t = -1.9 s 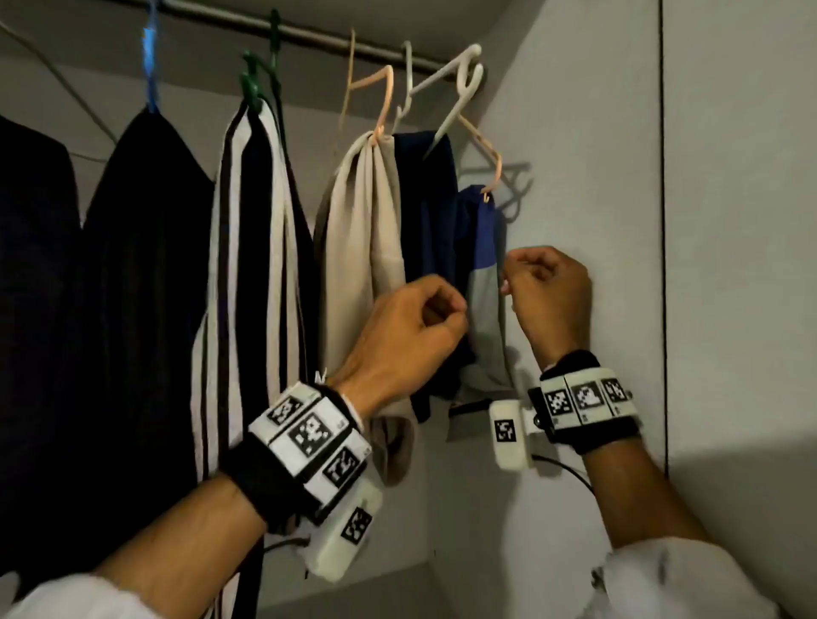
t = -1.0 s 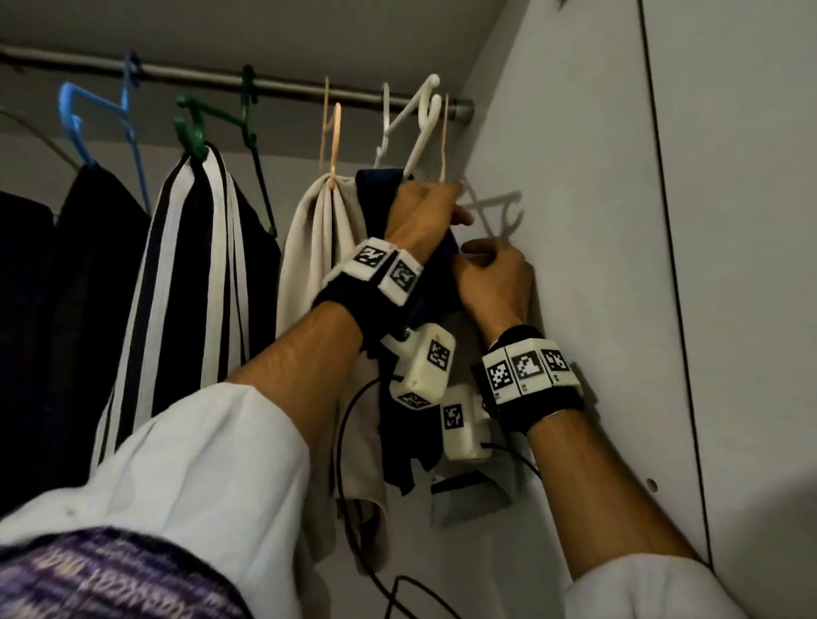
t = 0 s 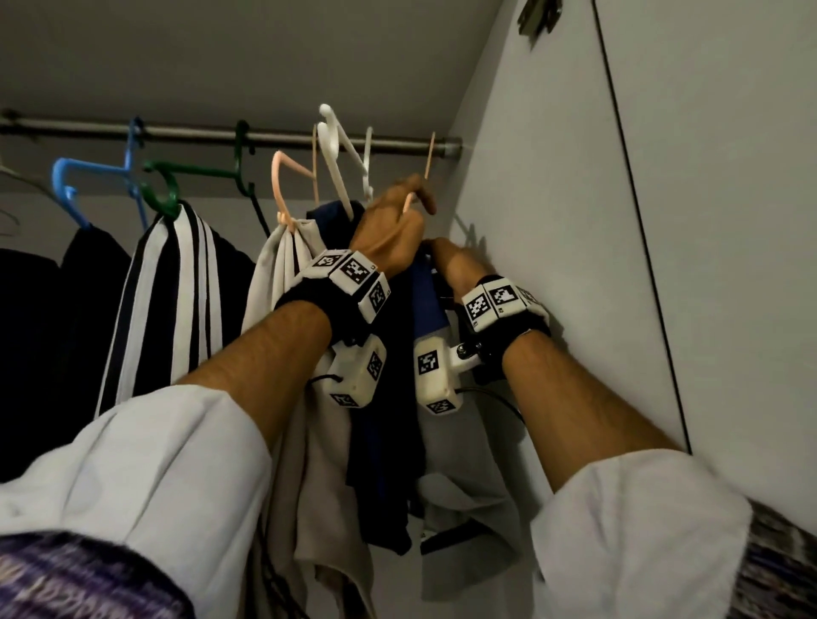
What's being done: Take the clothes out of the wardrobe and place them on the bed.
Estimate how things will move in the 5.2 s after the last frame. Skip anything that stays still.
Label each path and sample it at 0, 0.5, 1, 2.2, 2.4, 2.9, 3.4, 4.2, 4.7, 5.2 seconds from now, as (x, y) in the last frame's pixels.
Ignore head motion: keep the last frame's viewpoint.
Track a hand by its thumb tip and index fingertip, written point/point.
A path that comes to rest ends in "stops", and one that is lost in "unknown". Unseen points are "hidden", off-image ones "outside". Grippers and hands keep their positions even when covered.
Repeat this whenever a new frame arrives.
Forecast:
blue and grey colour-block top: (453, 428) (452, 422) (453, 420) (438, 415) (438, 411) (428, 413) (411, 398) (425, 402) (420, 399) (429, 405)
peach plastic hanger: (424, 181) (425, 186) (416, 186) (391, 184) (391, 184) (390, 185) (392, 186) (388, 188) stops
left hand: (417, 214)/(433, 211) (399, 176)/(424, 193) (394, 188)/(414, 204) (389, 203)/(401, 215) (385, 205)/(397, 218) (385, 207)/(399, 218) (377, 208)/(394, 224) (374, 209)/(393, 221) (375, 215)/(392, 222) (374, 218)/(393, 227)
right hand: (413, 242)/(413, 265) (430, 267)/(426, 281) (447, 246)/(449, 250) (448, 225)/(441, 230) (434, 223)/(432, 240) (447, 222)/(437, 229) (408, 231)/(417, 241) (423, 214)/(432, 231) (423, 221)/(421, 221) (388, 206)/(403, 219)

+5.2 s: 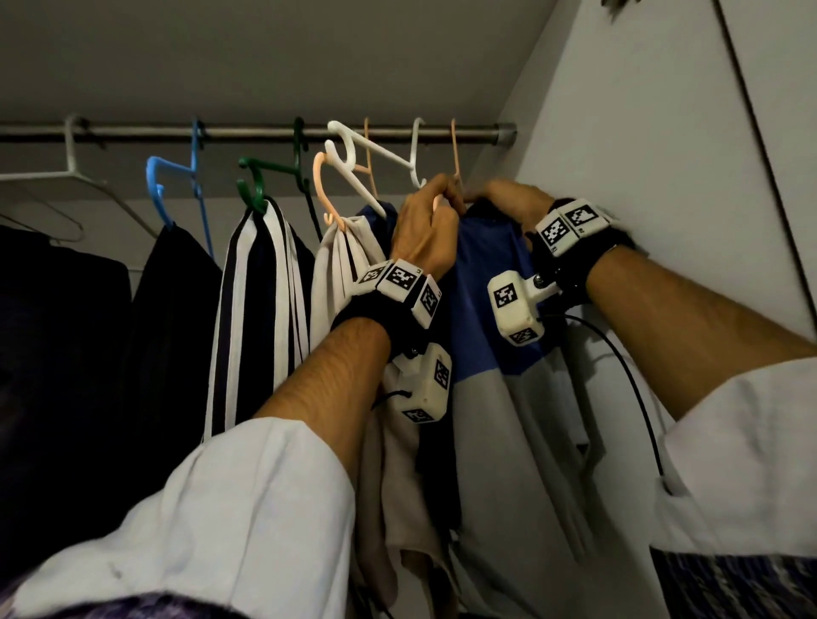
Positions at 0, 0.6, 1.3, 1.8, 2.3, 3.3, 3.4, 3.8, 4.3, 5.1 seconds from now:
blue and grey colour-block top: (504, 396) (511, 410) (509, 423) (516, 432) (514, 429) (524, 438) (524, 447) (528, 503) (523, 521) (494, 526)
navy garment: (438, 447) (438, 447) (438, 447) (438, 447) (438, 447) (438, 447) (438, 447) (438, 447) (438, 447) (428, 354)
peach plastic hanger: (457, 176) (453, 177) (452, 177) (452, 177) (448, 177) (447, 175) (447, 174) (461, 177) (439, 194) (439, 194)
white plastic hanger: (370, 158) (370, 158) (370, 158) (370, 158) (370, 158) (370, 158) (370, 158) (370, 158) (370, 158) (374, 132)
left hand: (443, 208)/(459, 216) (442, 207)/(458, 215) (442, 206)/(458, 214) (438, 204)/(455, 212) (438, 212)/(452, 217) (444, 210)/(461, 206) (448, 205)/(465, 195) (491, 199)/(470, 173) (407, 205)/(418, 214) (405, 155)/(379, 119)
right hand: (450, 195)/(461, 209) (459, 212)/(464, 217) (448, 224)/(454, 233) (450, 235)/(457, 247) (463, 217)/(461, 219) (471, 218)/(481, 236) (472, 245)/(483, 256) (496, 296)/(492, 292) (492, 273)/(485, 281) (404, 270)/(404, 258)

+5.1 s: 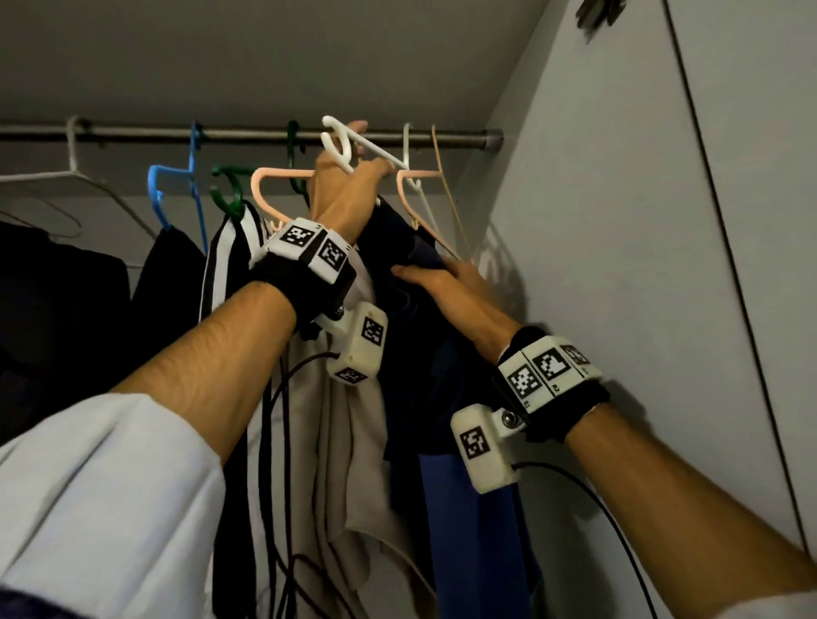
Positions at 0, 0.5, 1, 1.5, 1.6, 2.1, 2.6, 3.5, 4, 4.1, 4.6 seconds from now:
blue and grey colour-block top: (472, 504) (469, 494) (466, 455) (462, 454) (461, 469) (437, 483) (474, 479) (455, 521) (479, 551) (494, 509) (511, 501)
navy garment: (408, 345) (408, 341) (409, 331) (406, 330) (406, 334) (414, 353) (409, 354) (421, 393) (424, 403) (424, 378) (411, 381)
white plastic hanger: (364, 147) (371, 178) (372, 198) (375, 197) (379, 198) (378, 200) (374, 197) (381, 200) stops
left hand: (395, 162)/(370, 127) (382, 202)/(393, 177) (380, 219)/(398, 191) (387, 217)/(398, 192) (388, 223)/(401, 196) (393, 231)/(405, 199) (386, 223)/(403, 195) (394, 230)/(404, 201) (400, 235)/(406, 203) (399, 236)/(409, 200) (407, 237)/(412, 192)
right hand: (392, 270)/(393, 258) (407, 278)/(416, 271) (431, 266)/(435, 269) (422, 253)/(425, 269) (415, 262)/(416, 277) (410, 281)/(414, 283) (414, 283)/(427, 292) (400, 365)/(436, 386) (424, 376)/(446, 388) (465, 333)/(483, 331) (400, 271)/(420, 282)

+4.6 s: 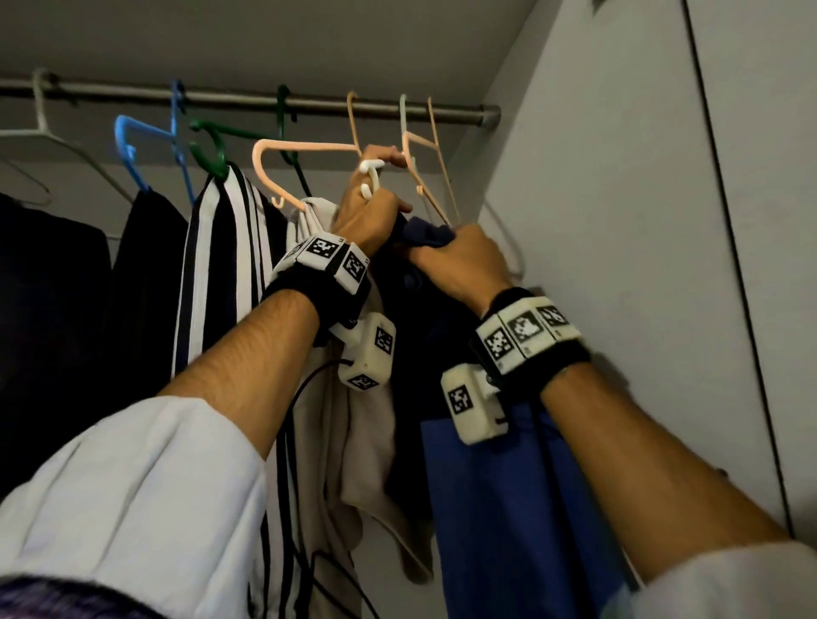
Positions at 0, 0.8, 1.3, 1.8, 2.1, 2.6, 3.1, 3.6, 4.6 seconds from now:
blue and grey colour-block top: (504, 472) (459, 531) (496, 468) (470, 540) (465, 526) (480, 530) (487, 484) (490, 483) (472, 508)
navy garment: (415, 351) (416, 388) (416, 344) (418, 396) (422, 370) (419, 370) (423, 353) (421, 340) (456, 314)
left hand: (405, 210)/(411, 163) (396, 194)/(406, 167) (401, 197)/(408, 169) (406, 194)/(412, 172) (401, 195)/(410, 165) (402, 176)/(408, 165) (402, 184)/(406, 171) (398, 188)/(406, 168) (408, 183)/(409, 162)
right hand: (398, 245)/(417, 257) (402, 325)/(434, 342) (416, 250)/(424, 259) (418, 327)/(447, 347) (399, 282)/(432, 289) (417, 299)/(447, 320) (422, 261)/(431, 271) (394, 256)/(420, 237) (431, 319)/(449, 335)

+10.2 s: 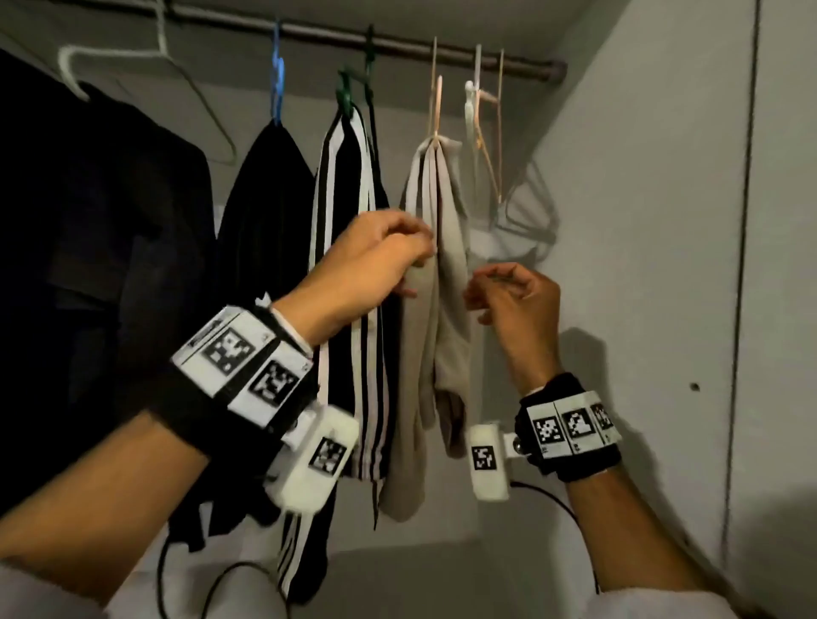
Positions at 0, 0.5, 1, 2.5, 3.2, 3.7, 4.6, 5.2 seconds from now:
beige sweatshirt: (431, 319) (425, 307) (416, 296) (410, 317) (411, 317) (414, 318) (415, 316) (424, 306)
peach plastic hanger: (437, 102) (436, 103) (425, 97) (415, 100) (417, 101) stops
left hand: (429, 242)/(442, 241) (447, 122)/(432, 92) (416, 130)/(435, 100) (384, 146)/(409, 104) (390, 153)/(411, 112) (392, 156)/(413, 110) stops
right hand: (479, 282)/(477, 277) (438, 208)/(450, 189) (435, 209)/(432, 217) (462, 207)/(457, 220) (445, 221)/(434, 226) (458, 260)/(451, 274) (436, 327)/(442, 354) (473, 195)/(455, 218)

